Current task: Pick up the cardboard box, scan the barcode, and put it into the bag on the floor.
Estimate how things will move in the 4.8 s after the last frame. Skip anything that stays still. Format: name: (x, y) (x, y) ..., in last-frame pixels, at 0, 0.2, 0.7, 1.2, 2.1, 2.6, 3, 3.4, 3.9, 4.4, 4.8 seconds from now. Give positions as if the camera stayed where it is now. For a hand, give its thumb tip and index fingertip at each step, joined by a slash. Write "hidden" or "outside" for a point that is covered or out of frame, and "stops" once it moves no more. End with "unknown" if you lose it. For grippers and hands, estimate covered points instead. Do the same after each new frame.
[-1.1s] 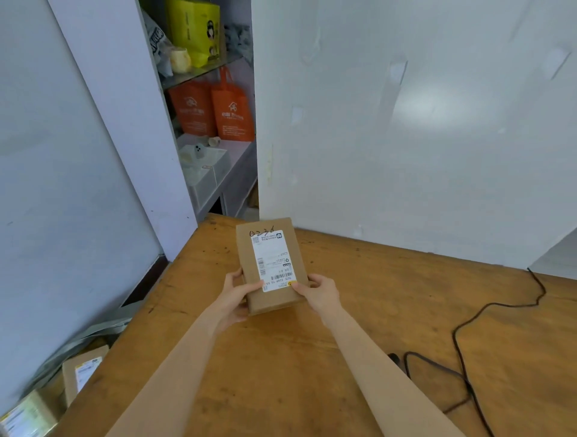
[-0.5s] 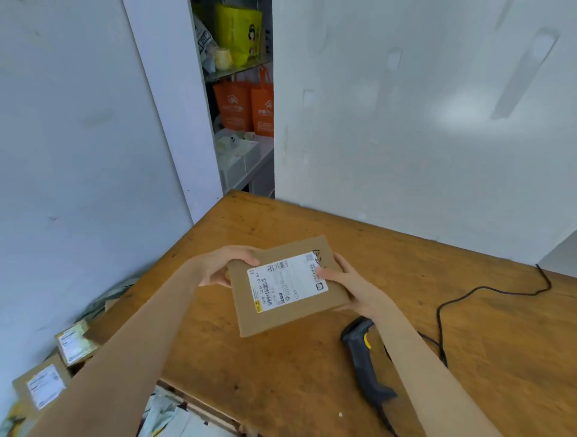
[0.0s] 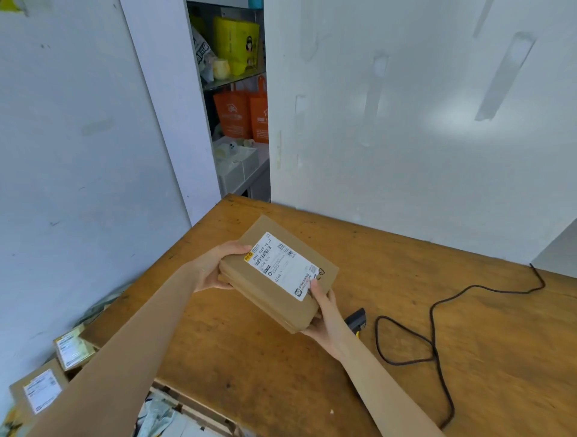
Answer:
cardboard box with white shipping label: (280, 272) (273, 278) (279, 278) (282, 282) (288, 285) (284, 289) (272, 287) (197, 301) (80, 282) (61, 305) (51, 351)
black corded barcode scanner: (356, 323) (347, 350) (343, 322) (319, 320) (343, 316) (360, 341) stops
left hand: (253, 251)/(252, 247) (252, 250)/(251, 241) (268, 249)/(263, 235) (275, 252)/(274, 239) (278, 254)/(278, 240) (269, 256)/(269, 245) (242, 254)/(242, 249) (134, 271)/(142, 270) outside/(7, 278) outside outside
right hand: (308, 282)/(311, 279) (344, 307)/(357, 304) (330, 329)/(338, 325) (311, 322)/(307, 322) (322, 322)/(336, 314) (343, 349)/(372, 334) unknown

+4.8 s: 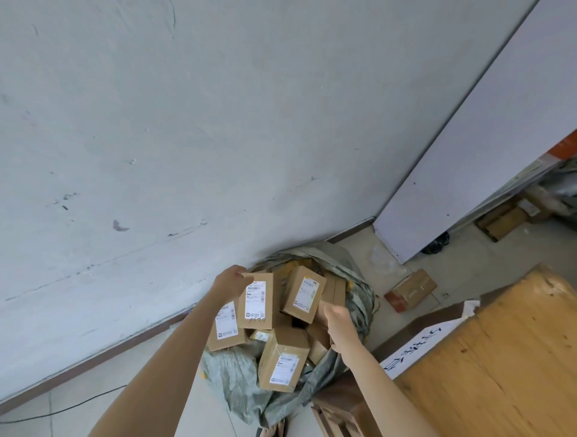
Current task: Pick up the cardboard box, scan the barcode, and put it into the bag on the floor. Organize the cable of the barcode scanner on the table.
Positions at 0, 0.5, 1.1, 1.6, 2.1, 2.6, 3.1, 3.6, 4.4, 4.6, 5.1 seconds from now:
left hand: (251, 277)/(244, 271) (338, 272)/(338, 271) outside outside outside outside unknown
right hand: (325, 305)/(327, 306) (380, 308)/(384, 299) outside outside outside outside outside outside outside outside unknown

